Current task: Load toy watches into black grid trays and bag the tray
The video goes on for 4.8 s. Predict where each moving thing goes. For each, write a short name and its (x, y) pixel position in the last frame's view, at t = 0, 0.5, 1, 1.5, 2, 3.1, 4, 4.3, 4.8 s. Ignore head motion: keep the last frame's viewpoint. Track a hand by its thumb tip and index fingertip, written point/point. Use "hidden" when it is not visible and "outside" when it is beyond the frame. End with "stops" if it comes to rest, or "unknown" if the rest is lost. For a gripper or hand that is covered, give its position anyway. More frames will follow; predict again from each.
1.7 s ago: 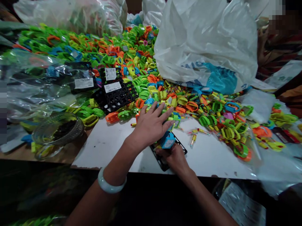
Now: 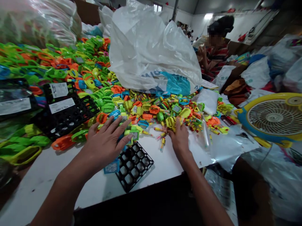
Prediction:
yellow toy watch: (183, 116) (173, 121) (156, 134) (125, 159) (116, 168) (117, 167) (117, 167) (117, 167) hidden
yellow toy watch: hidden hidden hidden hidden hidden (140, 139) (131, 151) (130, 155) (126, 159)
left hand: (131, 135)/(130, 121) (125, 139)/(125, 123) (127, 139)/(127, 122) (123, 140)/(127, 127) (122, 143)/(126, 128) (127, 142)/(127, 125) (125, 143)/(128, 128) (129, 145)/(128, 126) (127, 143)/(129, 127)
right hand: (170, 129)/(176, 119) (167, 128)/(166, 124) (148, 144)/(148, 142) (120, 171)/(119, 167) (122, 170)/(118, 175) (140, 145)/(138, 142) (131, 160)/(129, 157) (132, 161)/(128, 160) (155, 137)/(152, 135)

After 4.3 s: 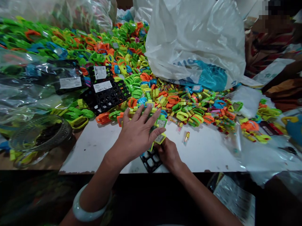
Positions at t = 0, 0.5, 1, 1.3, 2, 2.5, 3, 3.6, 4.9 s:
yellow toy watch: hidden (181, 115) (181, 115) (179, 116) (174, 122) (170, 130) (168, 133) (167, 133) (161, 134)
right hand: (158, 145)/(154, 143) (181, 128)/(178, 125) (183, 125)/(182, 122) (176, 121)/(174, 119) (177, 131)/(180, 129) (161, 139)/(160, 132) (163, 139)/(160, 133) (160, 139)/(158, 136) (167, 127)/(166, 125)

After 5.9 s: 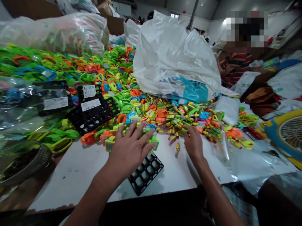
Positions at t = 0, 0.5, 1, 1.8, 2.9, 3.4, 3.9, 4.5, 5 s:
black grid tray: (142, 168) (142, 168) (122, 181) (136, 181) stops
green toy watch: (153, 144) (153, 144) (130, 164) (153, 158) stops
green toy watch: (185, 131) (186, 136) (187, 143) (192, 146) (192, 146) (192, 146) (192, 146) (192, 146) (171, 126)
left hand: (154, 146)/(154, 132) (153, 147)/(152, 132) (120, 173)/(130, 151) (134, 165)/(136, 145) (149, 161)/(149, 140) (188, 162)/(186, 144) (185, 141)/(185, 143) (186, 183)/(199, 162) (149, 157)/(149, 136)
right hand: (180, 133)/(178, 128) (189, 138)/(190, 134) (203, 151)/(198, 145) (166, 173)/(164, 177) (263, 221)/outside (295, 12)/(275, 43) unknown

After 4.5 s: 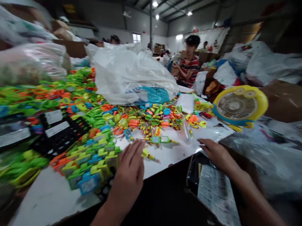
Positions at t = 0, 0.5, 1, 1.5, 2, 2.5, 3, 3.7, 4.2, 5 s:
green toy watch: (163, 139) (143, 128) (145, 143) (119, 164) (112, 172) (105, 172) (105, 172) (105, 172) (105, 172) hidden
green toy watch: hidden (132, 147) (132, 147) (132, 147) (132, 147) (132, 147) (132, 147) (127, 158) (120, 167) hidden
left hand: (142, 160)/(146, 142) (118, 155)/(116, 139) (118, 147)/(117, 134) (118, 143)/(118, 132) (118, 143)/(117, 132) (117, 143)/(117, 132) (121, 143)/(120, 132) (119, 143)/(120, 133) (121, 144)/(121, 134) (115, 146)/(117, 134)
right hand: (202, 148)/(198, 143) (148, 132)/(148, 133) (139, 151)/(142, 151) (112, 179)/(113, 177) (115, 178)/(112, 174) (143, 143)/(141, 143) (130, 138)/(129, 139) (120, 167)/(119, 167) (131, 157)/(126, 157) (140, 128)/(139, 127)

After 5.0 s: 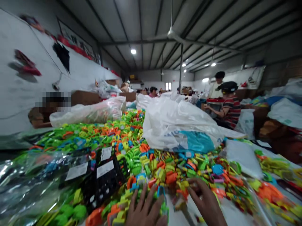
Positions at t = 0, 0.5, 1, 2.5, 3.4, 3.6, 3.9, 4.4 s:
yellow toy watch: (184, 186) (190, 188) (196, 190) outside outside hidden hidden hidden
orange toy watch: (189, 205) (189, 205) (189, 205) (189, 205) (189, 205) (187, 201) (191, 199) outside
right hand: (189, 189)/(187, 186) (197, 198)/(192, 194) (191, 201)/(189, 196) outside outside (195, 210)/(192, 205) (191, 215)/(189, 213) outside

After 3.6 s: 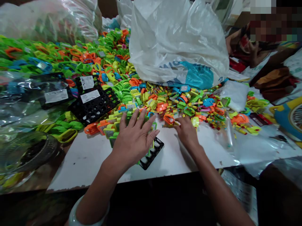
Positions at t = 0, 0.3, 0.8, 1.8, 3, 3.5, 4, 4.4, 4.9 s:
orange toy watch: (169, 119) (174, 117) (161, 134) (157, 135) stops
yellow toy watch: (195, 122) (195, 122) (195, 122) (190, 121) (161, 129) stops
green toy watch: hidden hidden hidden hidden (177, 109) (157, 157) (146, 162) stops
orange toy watch: hidden hidden hidden hidden hidden hidden hidden (221, 113) (193, 119)
right hand: (173, 127)/(172, 124) (169, 129)/(168, 128) (155, 142)/(153, 140) (180, 131)/(179, 132) (174, 115)/(178, 117) (149, 164)/(148, 168) (151, 165)/(146, 165) (215, 122)/(213, 119) (188, 129)/(189, 128)

